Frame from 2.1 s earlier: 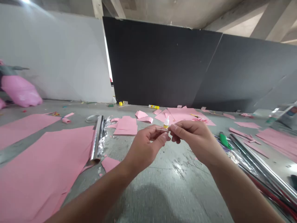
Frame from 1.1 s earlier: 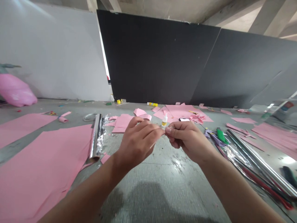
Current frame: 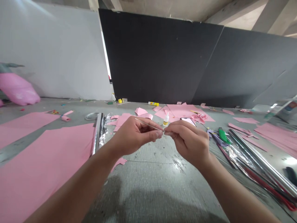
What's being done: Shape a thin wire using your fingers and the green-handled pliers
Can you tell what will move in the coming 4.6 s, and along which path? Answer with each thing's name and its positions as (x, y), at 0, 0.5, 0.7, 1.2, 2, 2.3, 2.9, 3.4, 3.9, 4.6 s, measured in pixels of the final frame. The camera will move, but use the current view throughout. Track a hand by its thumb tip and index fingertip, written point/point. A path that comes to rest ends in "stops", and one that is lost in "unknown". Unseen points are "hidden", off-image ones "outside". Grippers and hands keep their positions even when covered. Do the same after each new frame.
thin metal wire: (161, 130) (163, 129) (165, 125) (163, 130) (161, 126) (164, 130) (164, 131) (165, 127) (162, 130) (160, 135)
left hand: (163, 134)/(164, 133) (154, 132)/(164, 133) (142, 111)/(144, 108) (164, 134)/(164, 136) (130, 99)/(136, 105) (161, 135)/(163, 136) (157, 134)/(168, 134) (159, 122)/(164, 129) (161, 133)/(165, 132) (157, 137)/(160, 142)
right hand: (170, 131)/(166, 133) (165, 130)/(170, 140) (175, 120)/(173, 122) (170, 131)/(165, 135) (173, 123)/(170, 126) (169, 129)/(165, 133) (167, 131)/(170, 141) (173, 126)/(169, 129) (167, 129)/(168, 137) (170, 131)/(166, 136)

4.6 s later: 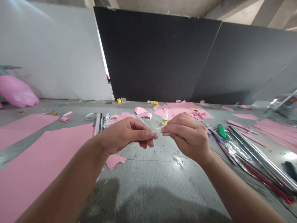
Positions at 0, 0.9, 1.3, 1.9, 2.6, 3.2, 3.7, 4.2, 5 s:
thin metal wire: (157, 133) (157, 124) (155, 125) (159, 130) (157, 127) (155, 132) (156, 132) (154, 176) (156, 187)
left hand: (155, 134)/(157, 140) (149, 125)/(156, 118) (138, 107)/(152, 123) (155, 131)/(159, 135) (139, 114)/(152, 126) (151, 135)/(151, 138) (154, 133)/(150, 143) (140, 157)/(143, 168) (158, 186)/(155, 200)
right hand: (168, 129)/(163, 134) (166, 123)/(166, 130) (170, 124)/(166, 128) (164, 128)/(165, 134) (168, 126)/(166, 128) (161, 130)/(163, 135) (161, 135)/(160, 127) (167, 175)/(166, 178) (162, 188)/(160, 188)

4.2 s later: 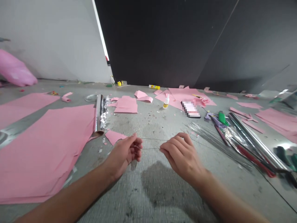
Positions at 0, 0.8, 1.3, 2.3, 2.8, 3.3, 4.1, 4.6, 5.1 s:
thin metal wire: (151, 149) (152, 158) (154, 161) (155, 160) (154, 165) (156, 159) (155, 161) (156, 161) (154, 171)
left hand: (139, 133)/(142, 143) (154, 157)/(151, 167) (148, 163)/(154, 164) (152, 157)/(151, 169) (147, 166)/(153, 161) (153, 157)/(153, 166) (144, 162)/(153, 147) (152, 159)/(153, 171) (145, 167)/(154, 167)
right hand: (163, 148)/(162, 151) (158, 159)/(156, 159) (159, 159)/(158, 166) (161, 160)/(157, 161) (158, 162)/(164, 172) (161, 159)/(158, 160) (160, 161)/(165, 169) (162, 158)/(158, 161) (158, 171)/(166, 179)

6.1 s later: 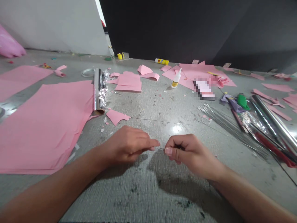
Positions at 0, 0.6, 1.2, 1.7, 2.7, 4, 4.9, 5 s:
thin metal wire: (161, 149) (160, 143) (159, 139) (159, 143) (159, 134) (161, 129) (159, 130) (159, 129)
left hand: (151, 147)/(160, 147) (154, 139)/(157, 146) (148, 135)/(155, 132) (151, 135)/(152, 147) (147, 131)/(150, 139) (152, 134)/(153, 128) (149, 129)/(149, 129) (148, 128)/(148, 129)
right hand: (165, 150)/(169, 158) (165, 144)/(166, 149) (167, 144)/(171, 152) (167, 144)/(167, 149) (169, 138)/(167, 134) (173, 133)/(170, 132) (170, 134)/(168, 135) (171, 134)/(168, 136)

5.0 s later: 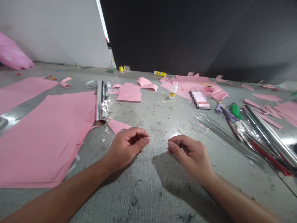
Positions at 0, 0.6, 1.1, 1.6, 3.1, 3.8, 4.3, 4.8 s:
thin metal wire: (159, 139) (157, 143) (155, 143) (154, 147) (136, 146) (151, 140) (159, 129) (165, 129)
green-handled pliers: hidden outside outside outside hidden (148, 156) (144, 137) (138, 131)
left hand: (149, 139)/(149, 139) (147, 140)/(147, 143) (146, 138)/(144, 143) (149, 136)/(149, 140) (144, 129)/(142, 135) (150, 136)/(149, 138) (139, 149)/(140, 123) (142, 134)/(146, 125)
right hand: (170, 144)/(168, 146) (168, 147)/(167, 151) (164, 152)/(163, 154) (157, 159)/(156, 157) unknown

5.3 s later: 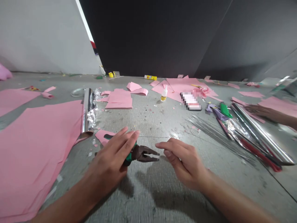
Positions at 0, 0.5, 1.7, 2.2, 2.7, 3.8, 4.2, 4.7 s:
thin metal wire: (160, 155) (160, 157) (158, 160) (159, 157) (159, 153) (158, 152) (157, 141) (157, 142)
green-handled pliers: (130, 153) (134, 153) (130, 155) (129, 151) (128, 150) (127, 151) (120, 143) (115, 142)
left hand: (121, 155)/(139, 133) (119, 156)/(140, 134) (125, 153)/(143, 138) (128, 149)/(141, 137) (127, 147)/(138, 137) (127, 150)/(133, 144) (116, 145)/(126, 137) (110, 141)/(123, 134)
right hand: (167, 153)/(156, 148) (162, 160)/(160, 169) (163, 162)/(153, 159) (164, 160)/(155, 152) (165, 157)/(157, 147) (162, 157)/(155, 148) (168, 142)/(165, 138) (175, 145)/(168, 150)

